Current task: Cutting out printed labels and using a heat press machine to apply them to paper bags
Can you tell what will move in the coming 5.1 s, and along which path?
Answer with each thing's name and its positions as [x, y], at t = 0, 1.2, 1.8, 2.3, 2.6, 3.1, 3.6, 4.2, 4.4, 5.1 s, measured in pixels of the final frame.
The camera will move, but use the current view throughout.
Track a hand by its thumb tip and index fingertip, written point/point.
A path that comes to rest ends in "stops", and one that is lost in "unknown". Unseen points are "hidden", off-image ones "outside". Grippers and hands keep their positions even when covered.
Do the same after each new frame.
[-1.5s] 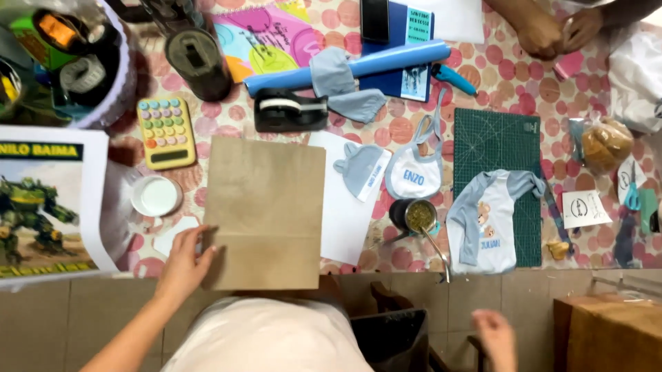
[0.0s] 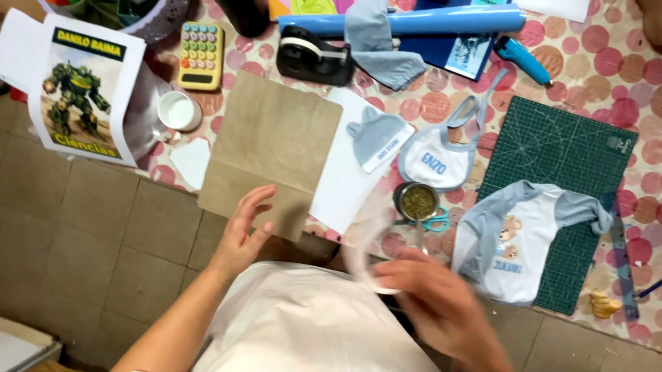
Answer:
white paper label: [372, 248] hidden [270, 165] [262, 160] stops
small piece of tape: hidden hidden hidden hidden hidden [354, 61] [334, 130] [284, 167] [284, 169] [290, 170]
left hand: [268, 223]/[271, 193] [242, 143]/[254, 143] [240, 183]/[254, 167] [246, 170]/[257, 157] [289, 74]/[299, 51] [325, 77]/[331, 56] [266, 125]/[274, 106] [251, 179]/[263, 160] stops
right hand: [404, 286]/[392, 278] [257, 156]/[259, 135] [280, 165]/[293, 167] [288, 149]/[301, 153] [336, 51]/[337, 42] [355, 62]/[361, 65] [334, 135]/[339, 120] [287, 169]/[292, 158] [288, 169]/[288, 164] [277, 180]/[297, 165]

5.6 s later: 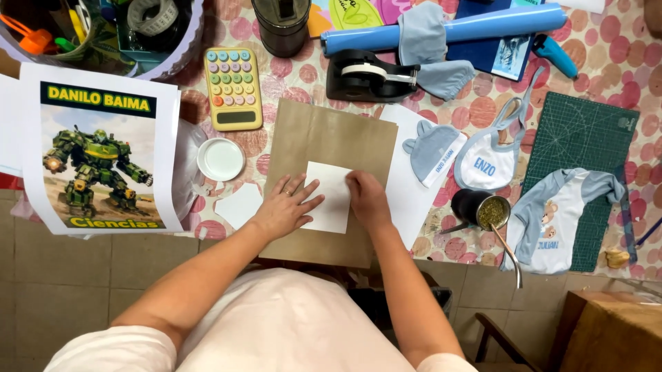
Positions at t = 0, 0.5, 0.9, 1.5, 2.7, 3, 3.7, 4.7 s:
brown paper bag: [328, 183] [328, 183] [328, 183] [323, 193] hidden hidden outside hidden
white paper label: [327, 197] [327, 197] [327, 197] [324, 203] hidden hidden outside hidden
small piece of tape: [349, 177] [329, 164] [328, 167] [331, 168] hidden hidden hidden hidden
left hand: [311, 221]/[324, 199] [318, 208]/[326, 195] [317, 204]/[325, 189] [279, 201]/[266, 173] outside outside outside unknown
right hand: [346, 181]/[347, 178] [331, 167]/[334, 169] [330, 166]/[347, 161] [370, 207]/[386, 200] unknown

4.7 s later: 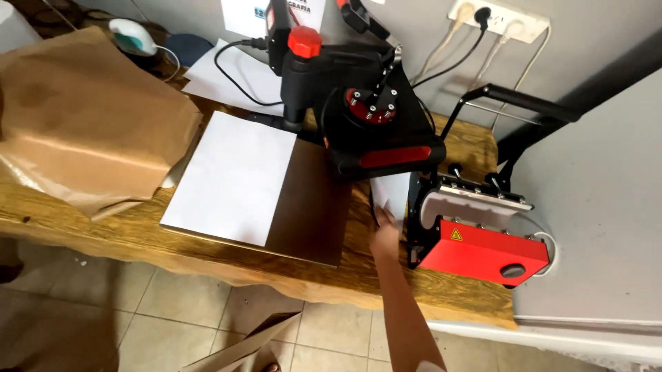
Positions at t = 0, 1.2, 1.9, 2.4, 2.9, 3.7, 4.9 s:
brown paper bag: hidden hidden hidden [133, 216] [245, 194] [248, 190] [248, 190]
white paper label: hidden hidden hidden [176, 221] [263, 194] [277, 196] [277, 196]
white paper sheet: [391, 196] [348, 221] [298, 208] [317, 207] stops
brown protective sheet: [91, 122] [91, 122] [91, 122] [91, 122] [91, 122] [81, 121] [52, 117]
right hand: [372, 223]/[376, 205] [332, 251]/[326, 222] [254, 254]/[248, 222] [261, 269]/[261, 248] [322, 251]/[331, 237] [310, 243]/[319, 230] [150, 157]/[145, 149]

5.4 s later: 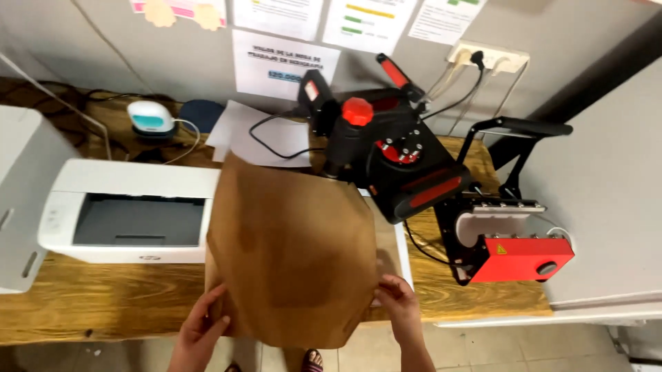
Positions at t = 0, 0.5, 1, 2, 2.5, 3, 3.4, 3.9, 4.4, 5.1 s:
brown protective sheet: [293, 253] [339, 252] [305, 326] stops
black and red swing-away heat press: [400, 151] [400, 151] [400, 147] [380, 228] [341, 234] [345, 237] [341, 238] stops
left hand: [226, 317]/[222, 287] [278, 322]/[270, 294] [269, 323]/[256, 298] [306, 292]/[290, 261] [280, 243]/[263, 217] [283, 250]/[265, 224] stops
right hand: [378, 289]/[383, 276] [424, 274]/[421, 265] [424, 187]/[425, 175] [410, 249]/[404, 245] [416, 241]/[418, 231] [373, 112]/[380, 89] [388, 271]/[417, 265] [342, 332]/[362, 321] [388, 155]/[362, 147] [341, 93]/[367, 104]

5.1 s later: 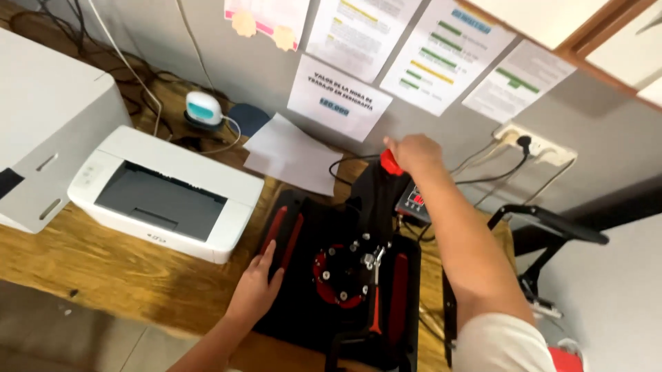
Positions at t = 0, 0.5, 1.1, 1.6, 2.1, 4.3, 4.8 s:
black and red swing-away heat press: [342, 275] [341, 278] [343, 278] [348, 285] [355, 288] [181, 323] hidden
left hand: [283, 273]/[274, 243] [282, 273]/[273, 242] [282, 272]/[274, 240] [283, 274]/[275, 242] [283, 274]/[274, 242] outside outside
right hand: [385, 143]/[406, 159] [379, 154]/[395, 160] [380, 164]/[385, 152] outside [313, 338]/[329, 329] unknown

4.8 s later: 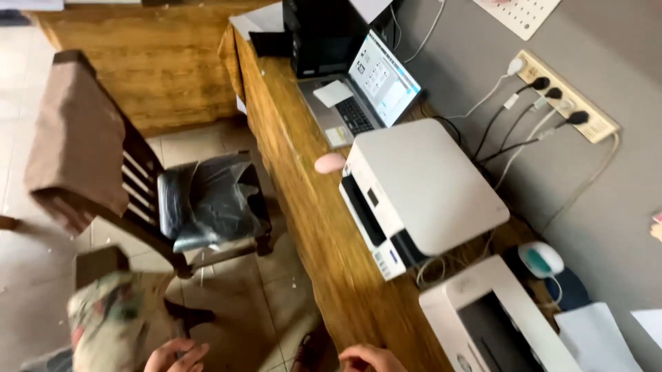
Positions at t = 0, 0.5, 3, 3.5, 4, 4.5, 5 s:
left hand: [190, 368]/[196, 347] [196, 248]/[200, 242] [224, 281]/[229, 257] outside outside outside outside
right hand: outside/[340, 358] [336, 252]/[332, 248] unknown

